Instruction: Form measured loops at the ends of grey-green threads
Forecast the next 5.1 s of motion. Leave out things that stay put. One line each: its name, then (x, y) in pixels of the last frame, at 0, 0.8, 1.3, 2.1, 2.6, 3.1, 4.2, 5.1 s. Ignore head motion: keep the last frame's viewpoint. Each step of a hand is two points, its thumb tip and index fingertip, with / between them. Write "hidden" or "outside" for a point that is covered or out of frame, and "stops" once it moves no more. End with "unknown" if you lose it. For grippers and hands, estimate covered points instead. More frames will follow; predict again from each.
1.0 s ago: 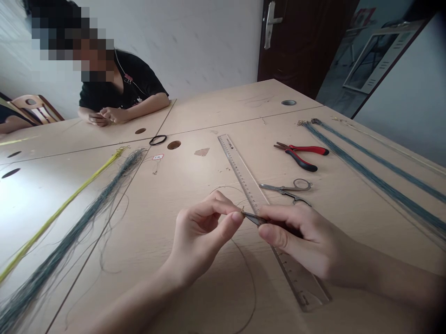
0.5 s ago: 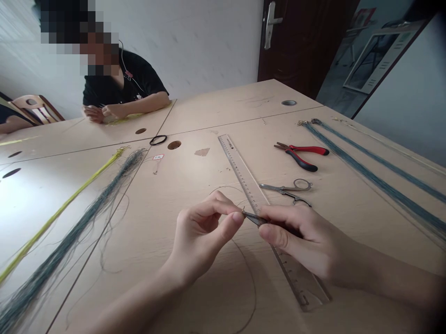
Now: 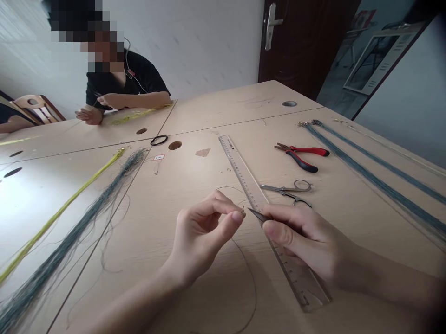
small dark red thread snips: (265, 219) (262, 222) (261, 222) (262, 221) (263, 222) (265, 219) (262, 222) (283, 217)
right hand: (256, 227)/(276, 246) (254, 226)/(277, 248) (256, 228)/(272, 250) (253, 225)/(263, 244) (255, 228)/(274, 249) (259, 221)/(283, 246) (254, 230)/(269, 248) (257, 227)/(270, 226)

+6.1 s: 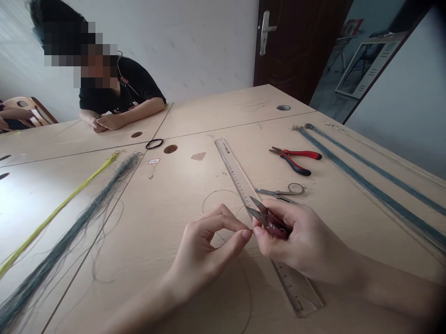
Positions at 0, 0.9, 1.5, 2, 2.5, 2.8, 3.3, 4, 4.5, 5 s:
small dark red thread snips: (269, 220) (272, 214) (273, 217) (277, 214) (270, 220) (266, 223) (274, 227) (260, 235) stops
left hand: (248, 231)/(250, 242) (246, 227)/(247, 230) (249, 227)/(248, 237) (249, 223)/(245, 234) (245, 231)/(246, 238) (244, 232)/(246, 238) (249, 224)/(248, 233) (257, 233)/(260, 240) (249, 236)/(253, 243) (249, 240)/(243, 248)
right hand: (253, 232)/(270, 237) (254, 223)/(264, 238) (253, 223)/(271, 235) (254, 222)/(256, 223) (254, 231)/(278, 238) (255, 237)/(274, 241) (261, 232)/(258, 229) (256, 238)/(254, 235) (260, 235)/(252, 233) (260, 238)/(252, 234)

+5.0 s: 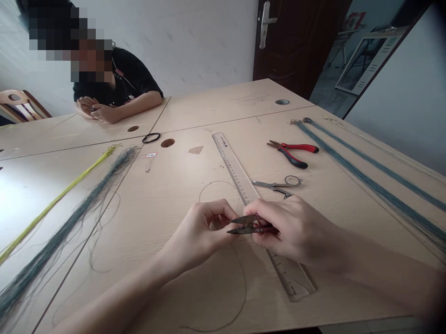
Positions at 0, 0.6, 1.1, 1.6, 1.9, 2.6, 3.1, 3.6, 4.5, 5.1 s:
small dark red thread snips: (254, 225) (254, 223) (262, 205) (263, 212) (264, 216) (265, 210) (251, 217) stops
left hand: (244, 229)/(238, 236) (239, 230)/(236, 233) (243, 225)/(239, 236) (247, 230)/(241, 240) (249, 228)/(243, 238) (233, 209)/(229, 223) (228, 208)/(230, 220) (230, 212)/(231, 224) stops
right hand: (255, 227)/(247, 223) (256, 227)/(247, 223) (246, 213)/(258, 221) (249, 223)/(261, 229) (253, 230)/(256, 233) (246, 223)/(263, 226) (239, 225)/(265, 241) (239, 227)/(264, 242) (239, 226)/(267, 241) (240, 225)/(268, 240)

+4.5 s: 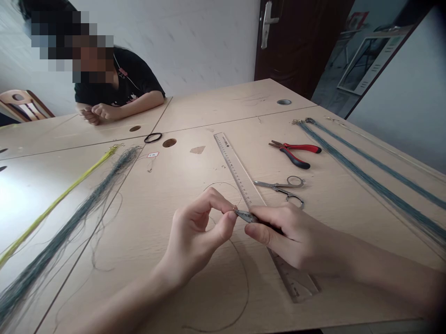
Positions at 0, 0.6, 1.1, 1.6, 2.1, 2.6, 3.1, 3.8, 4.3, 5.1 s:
right hand: (242, 226)/(270, 242) (243, 226)/(271, 241) (243, 231)/(272, 242) (246, 231)/(277, 240) (246, 234)/(279, 241) (246, 233)/(279, 242) (246, 228)/(276, 240) (247, 231)/(279, 240) stops

